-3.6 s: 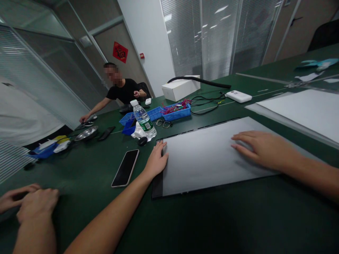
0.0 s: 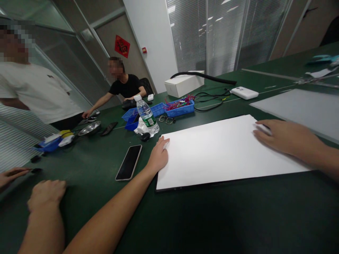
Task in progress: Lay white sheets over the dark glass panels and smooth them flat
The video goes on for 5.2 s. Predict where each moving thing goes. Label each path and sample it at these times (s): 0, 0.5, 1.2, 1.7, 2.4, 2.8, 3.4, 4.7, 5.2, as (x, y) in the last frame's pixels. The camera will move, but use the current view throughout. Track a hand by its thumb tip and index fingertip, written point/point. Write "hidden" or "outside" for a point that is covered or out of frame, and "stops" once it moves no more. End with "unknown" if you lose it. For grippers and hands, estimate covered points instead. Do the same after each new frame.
translucent white sheet: (306, 110) (306, 110) (306, 110) (281, 122) (237, 144) (232, 147) (217, 151) stops
translucent white sheet: hidden hidden hidden hidden (297, 111) (297, 111) (297, 111) (297, 111) (290, 114)
left hand: (163, 151)/(170, 140) (167, 149)/(168, 139) (169, 149)/(166, 140) (168, 149)/(166, 141) (172, 147)/(167, 141) (173, 148)/(167, 141) (167, 152)/(164, 137) (173, 150)/(169, 141) (171, 152)/(167, 142)
right hand: (255, 132)/(256, 123) (252, 137)/(249, 127) (291, 124)/(296, 119) unknown

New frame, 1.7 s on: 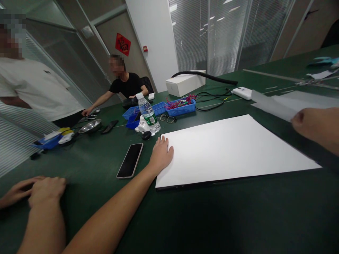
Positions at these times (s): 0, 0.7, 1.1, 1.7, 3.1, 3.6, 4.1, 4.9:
translucent white sheet: (286, 122) (243, 142) (236, 146) (221, 149) stops
translucent white sheet: hidden (302, 111) (302, 111) (302, 111) (302, 111) (295, 114) (290, 117) (292, 114)

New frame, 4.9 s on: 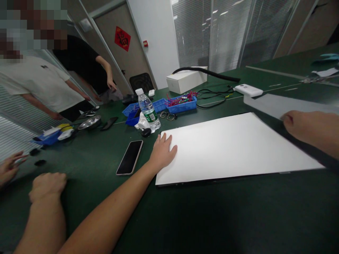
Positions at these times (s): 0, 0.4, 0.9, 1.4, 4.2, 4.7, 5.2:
translucent white sheet: (297, 111) (286, 114) (255, 136) (237, 137) (221, 149) stops
right hand: (280, 120)/(287, 122) (270, 125)/(275, 123) (249, 152)/(239, 148) (252, 154)/(236, 148) (252, 136)/(253, 126) stops

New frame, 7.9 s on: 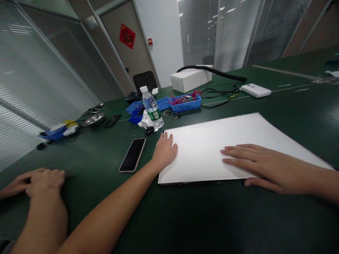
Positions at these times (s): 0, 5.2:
left hand: (174, 144)/(172, 136) (173, 137)/(174, 134)

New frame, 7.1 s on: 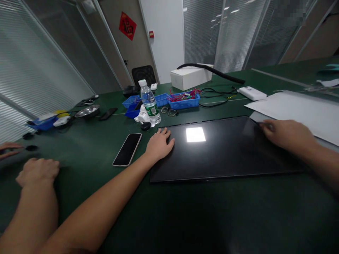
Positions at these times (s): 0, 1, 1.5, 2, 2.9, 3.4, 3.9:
translucent white sheet: hidden (307, 114) (307, 114) (307, 114) (307, 114) (291, 116) (219, 148)
translucent white sheet: hidden (257, 146) (232, 150) (216, 148) stops
left hand: (174, 139)/(170, 132) (175, 137)/(170, 131) (171, 139)/(168, 130) (162, 135)/(164, 129) (165, 137)/(166, 131) (166, 138)/(168, 133) (165, 131)/(167, 132)

